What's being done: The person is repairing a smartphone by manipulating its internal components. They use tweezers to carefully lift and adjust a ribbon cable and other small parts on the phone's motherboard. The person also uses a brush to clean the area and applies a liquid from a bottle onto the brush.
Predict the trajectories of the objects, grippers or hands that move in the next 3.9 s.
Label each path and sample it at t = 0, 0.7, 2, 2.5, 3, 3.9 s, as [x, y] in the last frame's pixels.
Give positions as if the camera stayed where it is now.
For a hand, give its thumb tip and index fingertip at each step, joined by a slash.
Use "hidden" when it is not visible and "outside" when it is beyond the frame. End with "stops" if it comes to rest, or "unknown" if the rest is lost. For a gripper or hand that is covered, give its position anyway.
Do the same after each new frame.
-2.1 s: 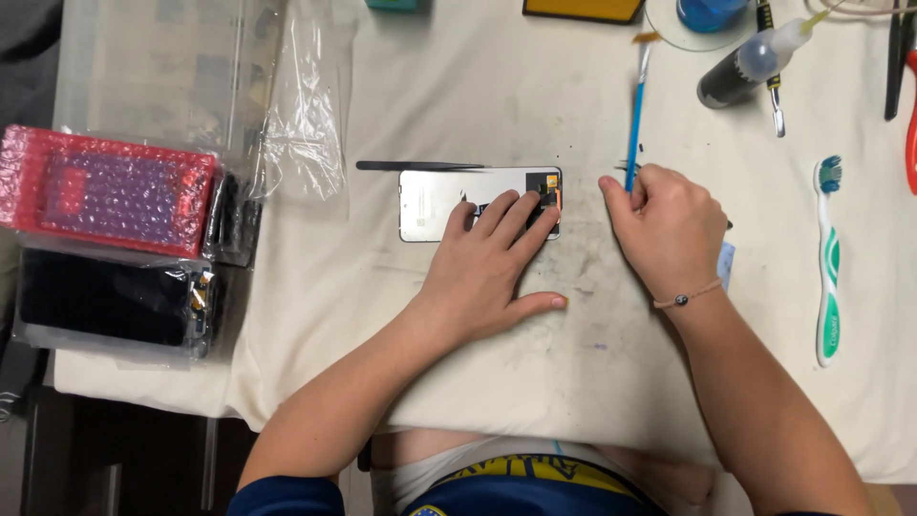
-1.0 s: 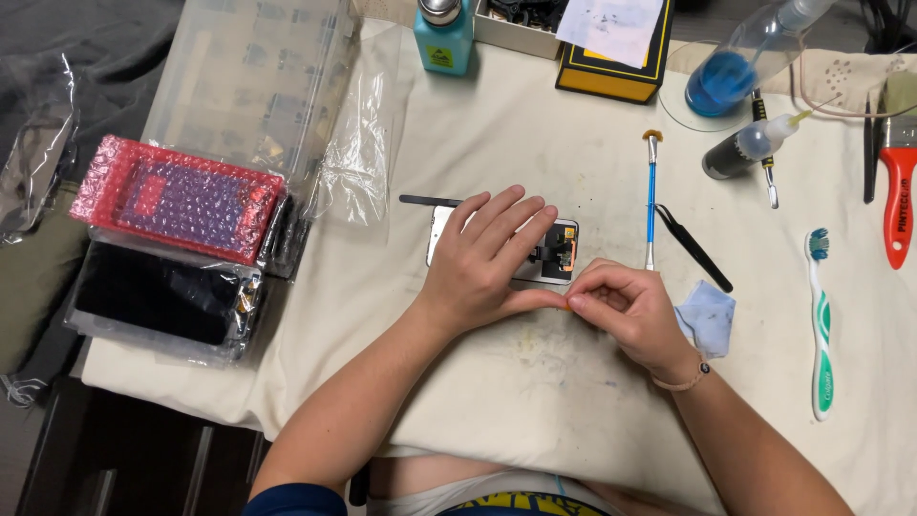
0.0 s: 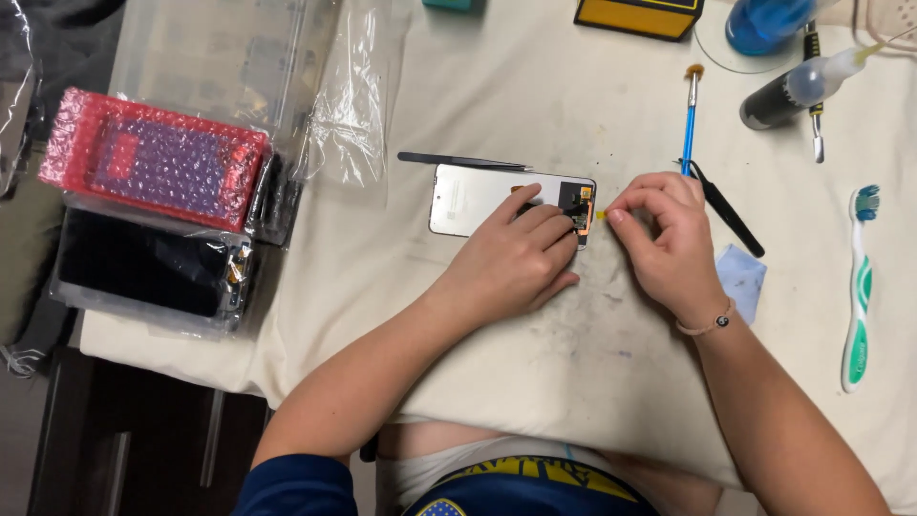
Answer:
left hand: [579, 273]/[575, 239] [568, 276]/[565, 234] [574, 275]/[581, 227] [577, 278]/[582, 227] [594, 285]/[584, 217] [589, 269]/[585, 217]
right hand: [613, 210]/[613, 212] [589, 208]/[597, 218] [590, 221]/[601, 220] [592, 209]/[599, 210] [596, 184]/[603, 185] [617, 172]/[614, 168]

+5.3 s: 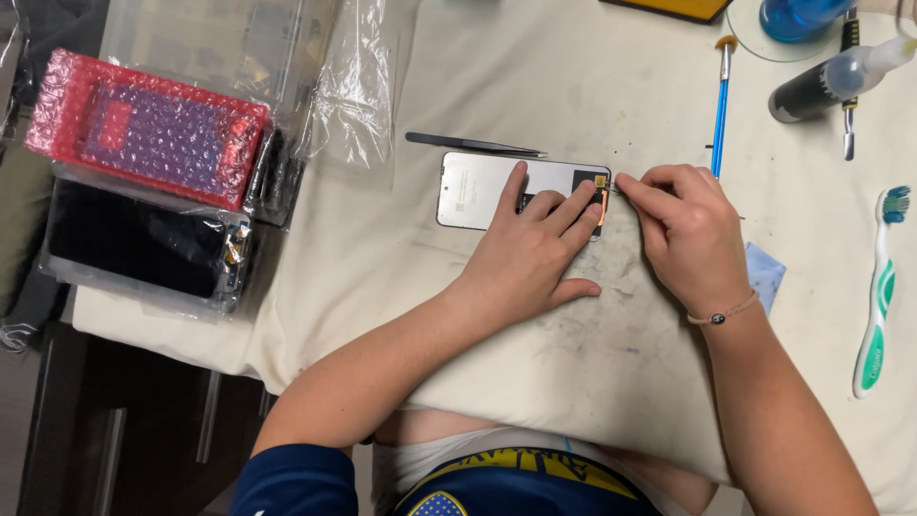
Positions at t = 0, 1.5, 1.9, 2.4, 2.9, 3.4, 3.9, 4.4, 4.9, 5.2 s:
black curved tweezers: [673, 198] [677, 196] [679, 198] [683, 194] [678, 189] [678, 188] [692, 192] [670, 211] [667, 214] [695, 209]
left hand: [601, 290]/[596, 208] [597, 307]/[596, 210] [600, 311]/[595, 211] [600, 309]/[593, 215] [598, 309]/[592, 217] [597, 311]/[592, 217] [616, 286]/[596, 209] [601, 232]/[597, 199] [587, 217]/[582, 210] [590, 218]/[579, 208]
right hand: [639, 192]/[618, 182] [640, 190]/[616, 184] [638, 189]/[618, 186] [641, 183]/[627, 179] [635, 188]/[621, 185] [637, 180]/[622, 181] [648, 176]/[632, 170] [625, 205]/[603, 197] [622, 211]/[603, 201] [650, 190]/[644, 160]

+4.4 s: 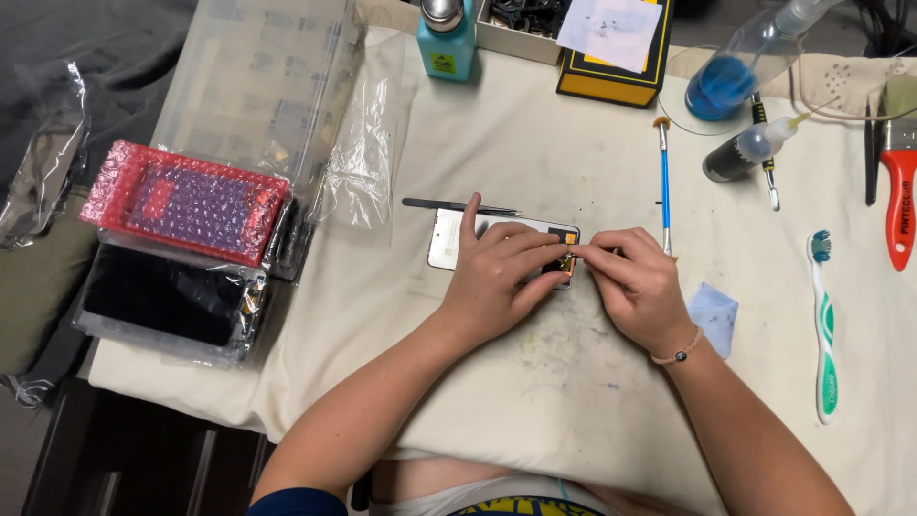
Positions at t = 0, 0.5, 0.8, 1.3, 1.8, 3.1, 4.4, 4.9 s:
blue double-ended brush: [665, 189] [665, 189] [665, 189] [671, 187] [651, 203] [625, 229] [622, 229] [618, 223]
black curved tweezers: [619, 254] [615, 256] [640, 252] [649, 210] stops
left hand: [571, 277]/[566, 249] [559, 264]/[555, 259] [562, 265]/[552, 257] [588, 349]/[570, 251] [584, 359]/[565, 258] [587, 368]/[565, 260] stops
right hand: [591, 254]/[572, 248] [589, 259]/[571, 251] [612, 241]/[603, 216] [673, 226]/[675, 227] [586, 218]/[579, 232] [575, 227]/[572, 241] stops

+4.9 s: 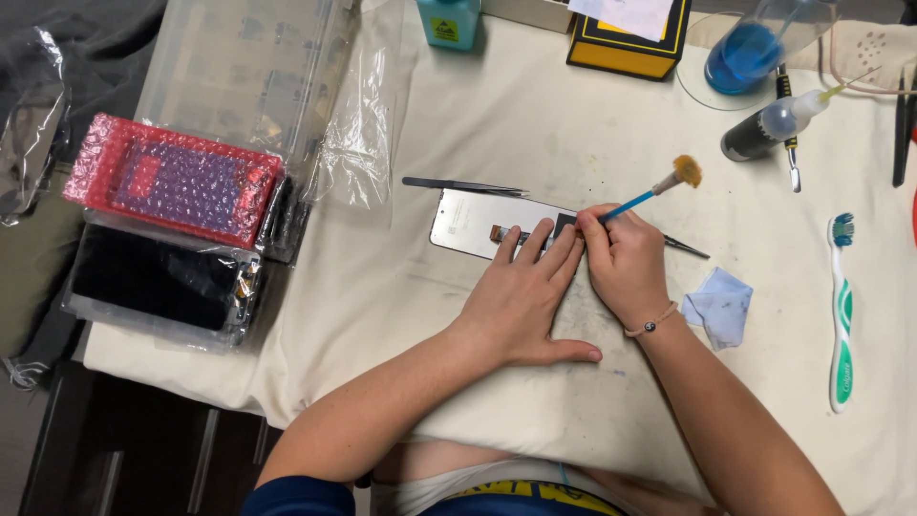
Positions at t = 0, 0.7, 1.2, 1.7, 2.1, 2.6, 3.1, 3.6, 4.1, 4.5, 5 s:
blue double-ended brush: [630, 204] [654, 141] [633, 148] [633, 148] [633, 148] [633, 148] [633, 148] [633, 148] [633, 148] [633, 150] [530, 235]
black curved tweezers: [665, 239] [665, 239] [665, 239] [665, 239] [665, 239] [665, 239] [665, 239] [665, 239] [693, 196] [671, 190] [671, 190]
left hand: [602, 358]/[577, 242] [598, 317]/[575, 241] [571, 325]/[549, 265] [567, 296]/[561, 286] [568, 247]/[555, 249] [570, 272]/[550, 252] [569, 274]/[553, 248] [569, 271]/[576, 228] [552, 247]/[571, 236] [541, 236]/[559, 221] [503, 227]/[508, 234]
right hand: [587, 211]/[580, 229] [637, 184]/[660, 219] [584, 317]/[567, 309] [580, 310]/[576, 303] [597, 251]/[590, 249] [593, 223]/[596, 237] [588, 223]/[606, 235] [644, 196]/[660, 206] [683, 197]/[684, 172] [651, 206]/[659, 213] [648, 222]/[712, 146]

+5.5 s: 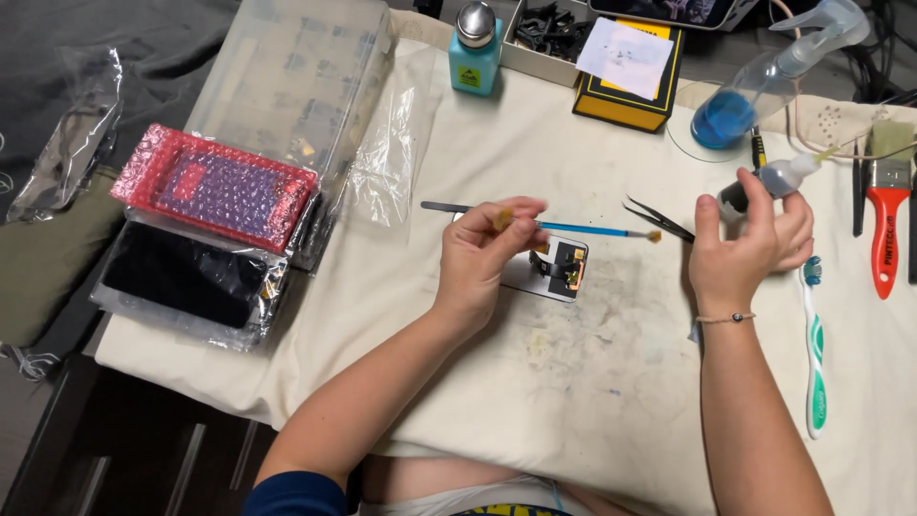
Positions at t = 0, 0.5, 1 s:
blue double-ended brush: [577, 228] [556, 163] [597, 271]
needle-tip squeeze bottle: [762, 188] [725, 193] [853, 174]
left hand: [529, 220]/[530, 224] [532, 224]/[525, 212] [575, 284]/[584, 272]
right hand: [705, 200]/[736, 177] [693, 207]/[768, 191] [840, 146]/[873, 140]

